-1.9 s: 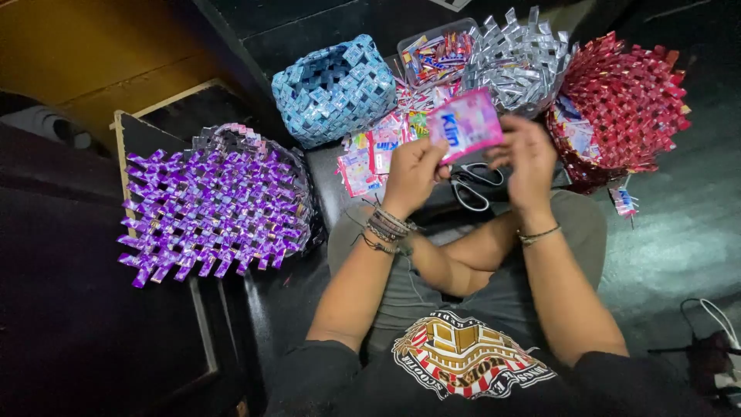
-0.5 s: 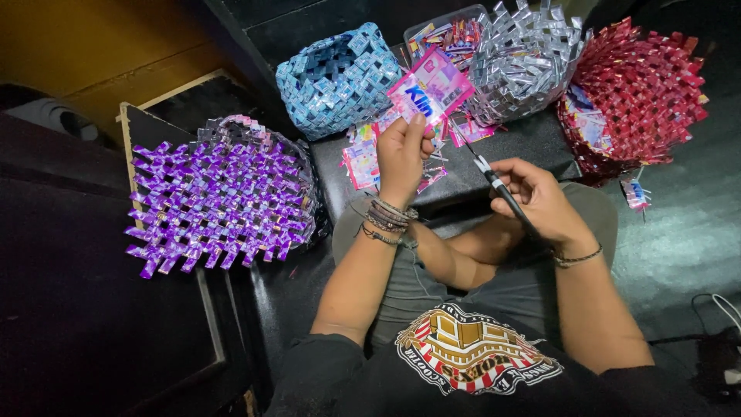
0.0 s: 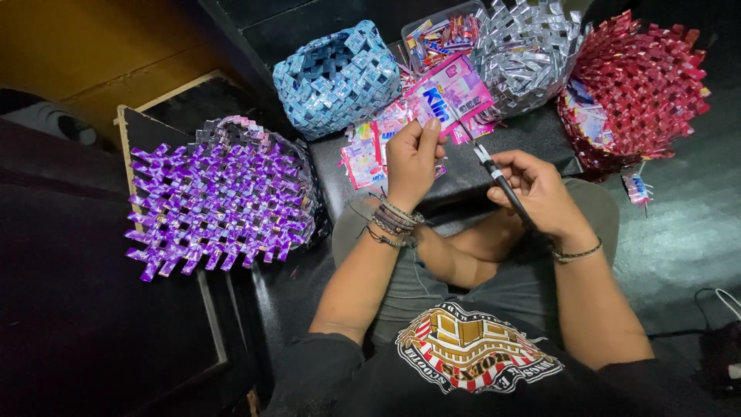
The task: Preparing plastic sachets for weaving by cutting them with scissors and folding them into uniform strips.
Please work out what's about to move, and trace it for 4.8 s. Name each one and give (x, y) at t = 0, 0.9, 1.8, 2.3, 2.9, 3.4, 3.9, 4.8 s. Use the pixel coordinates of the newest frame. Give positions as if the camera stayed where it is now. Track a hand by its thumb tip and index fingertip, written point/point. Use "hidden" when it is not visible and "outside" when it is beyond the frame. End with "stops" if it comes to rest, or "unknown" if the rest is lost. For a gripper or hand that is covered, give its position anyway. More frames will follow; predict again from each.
pink Klin plastic sachet: (449, 95) (454, 98) (456, 100) (458, 106) (455, 110) (456, 121) (450, 127) (428, 126)
black and white handled scissors: (493, 171) (492, 169) (493, 170) (493, 171) (487, 173) (488, 172) (489, 172) (466, 161)
left hand: (434, 119)/(443, 143) (437, 122)/(447, 145) (439, 124)/(448, 147) (445, 129)/(446, 153) (426, 115)/(424, 138) (433, 118)/(430, 141) (438, 122)/(434, 145) (419, 110)/(419, 120)
right hand: (490, 192)/(491, 163) (490, 192)/(489, 164) (490, 191)/(492, 164) (489, 192)/(492, 164) (484, 195)/(486, 169) (486, 191)/(488, 167) (483, 189)/(487, 162) (477, 178)/(481, 156)

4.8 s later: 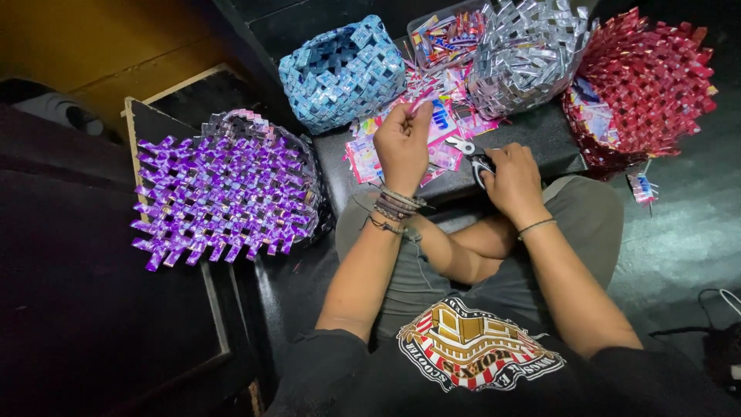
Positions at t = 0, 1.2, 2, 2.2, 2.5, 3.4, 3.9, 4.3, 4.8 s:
pink Klin plastic sachet: (437, 120) (449, 115) (445, 110) (451, 114) (458, 124) (466, 138) (467, 137) (464, 134) (448, 125)
black and white handled scissors: (474, 156) hidden (475, 161) (477, 157) (507, 148) (529, 159) (529, 160) (528, 151) (481, 154)
left hand: (428, 104)/(428, 114) (451, 116)/(452, 147) (449, 124)/(459, 120) (453, 127)/(463, 124) (464, 136)/(468, 142) (470, 150)/(467, 157) (471, 151)/(470, 156) (469, 146)/(470, 148) (442, 127)/(452, 122)
right hand: (485, 174)/(488, 152) (447, 137)/(448, 157) (489, 181)/(490, 149) (491, 179)/(492, 142) (517, 177)/(512, 137) (541, 193)/(523, 150) (543, 191)/(526, 153) (536, 181)/(527, 148) (490, 171)/(488, 147)

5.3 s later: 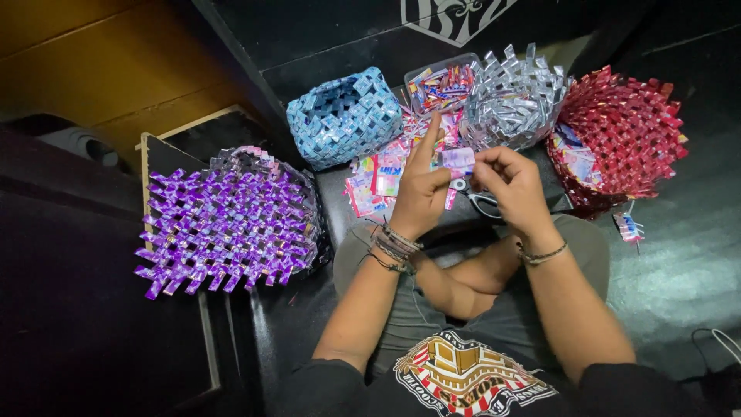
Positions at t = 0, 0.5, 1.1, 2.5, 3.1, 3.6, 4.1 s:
pink Klin plastic sachet: (457, 161) (460, 162) (423, 157) (445, 178) stops
black and white handled scissors: (476, 195) (476, 195) (468, 187) (504, 190) stops
left hand: (450, 167)/(463, 176) (466, 195)/(470, 167) (430, 154)/(438, 158) (449, 190)/(456, 188) (444, 186)/(450, 184) (455, 189)/(453, 190) (453, 190)/(459, 187)
right hand: (476, 168)/(472, 157) (475, 172)/(474, 175) (470, 200)/(474, 180) (521, 218)/(512, 186) (526, 221)/(514, 189) (520, 220)/(510, 188) (521, 217)/(511, 190)

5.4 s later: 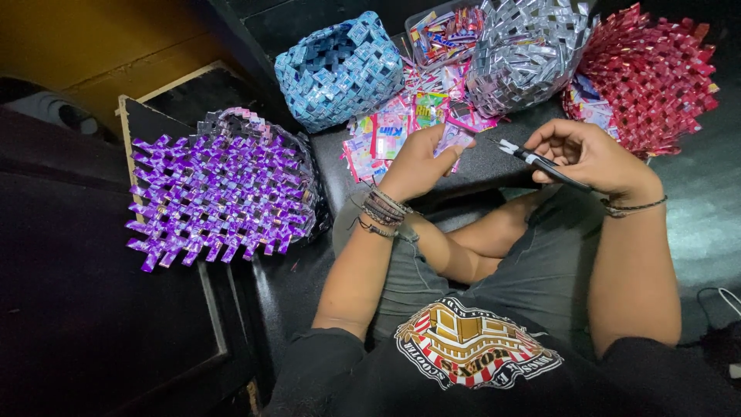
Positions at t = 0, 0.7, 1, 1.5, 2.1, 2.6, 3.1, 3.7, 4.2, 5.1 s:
pink Klin plastic sachet: (455, 139) (455, 139) (455, 140) (455, 140) (454, 137) (434, 113) (444, 107) (446, 106) (444, 108) (456, 110)
black and white handled scissors: (523, 155) (523, 156) (522, 156) (521, 156) (519, 152) (480, 147) (469, 156) stops
left hand: (458, 150)/(467, 146) (459, 148)/(464, 148) (460, 150)/(468, 147) (460, 150)/(469, 144) (456, 150)/(467, 144) (449, 121)/(447, 128) (464, 128)/(462, 96) (465, 135)/(464, 89) (441, 115)/(431, 86) (451, 116)/(452, 113)
right hand: (541, 183)/(531, 151) (540, 182)/(529, 151) (539, 184)/(528, 152) (539, 181)/(529, 151) (539, 170)/(527, 148) (491, 171)/(494, 146) (455, 119)/(455, 103) (459, 115)/(465, 96) (458, 117)/(461, 128) (461, 99)/(463, 89)

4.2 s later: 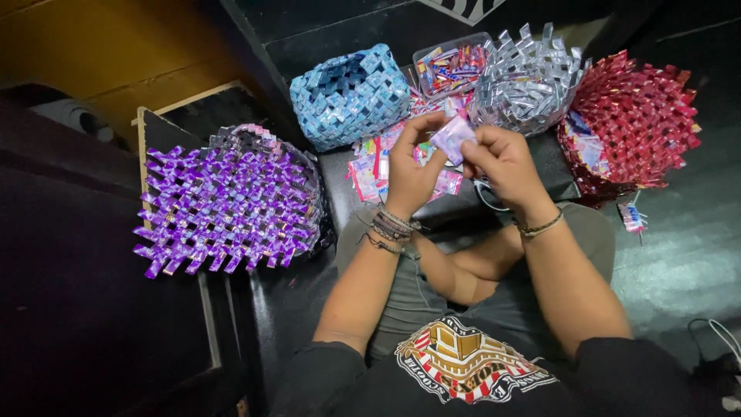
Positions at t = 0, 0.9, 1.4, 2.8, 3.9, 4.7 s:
left hand: (450, 144)/(442, 117) (459, 145)/(461, 142) (440, 154)/(446, 149) (440, 144)/(438, 147) (447, 138)/(447, 150) (454, 140)/(450, 152)
right hand: (464, 146)/(467, 157) (470, 131)/(472, 122) (463, 157)/(461, 163) (480, 139)/(489, 112) (471, 143)/(471, 109) (460, 145)/(462, 110)

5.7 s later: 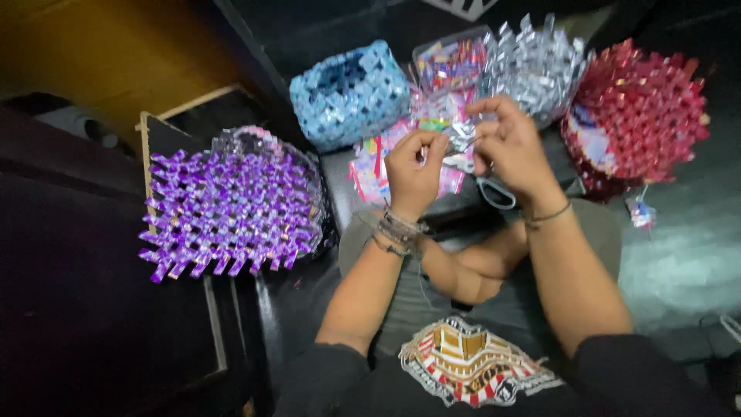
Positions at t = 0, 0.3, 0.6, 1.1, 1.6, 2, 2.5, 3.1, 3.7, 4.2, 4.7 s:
pink Klin plastic sachet: (460, 136) (460, 130) (451, 129) (445, 130) (442, 138) (435, 134) (463, 131) (443, 129) (437, 124) (434, 120) (441, 122)
left hand: (445, 133)/(445, 144) (447, 132)/(448, 146) (436, 129)/(442, 138) (432, 127)/(437, 139) (430, 129)/(433, 145) (419, 124)/(431, 137) (455, 148)/(453, 142) (427, 131)/(431, 131) (439, 139)/(437, 148) (416, 125)/(423, 136) (425, 129)/(423, 120)
right hand: (480, 142)/(470, 110) (465, 145)/(463, 111) (465, 142)/(453, 96) (446, 141)/(449, 100) (452, 154)/(454, 97) (453, 146)/(449, 94) (474, 141)/(471, 84) (459, 145)/(458, 84) (455, 139)/(460, 77) (437, 136)/(453, 76) (459, 127)/(475, 66)

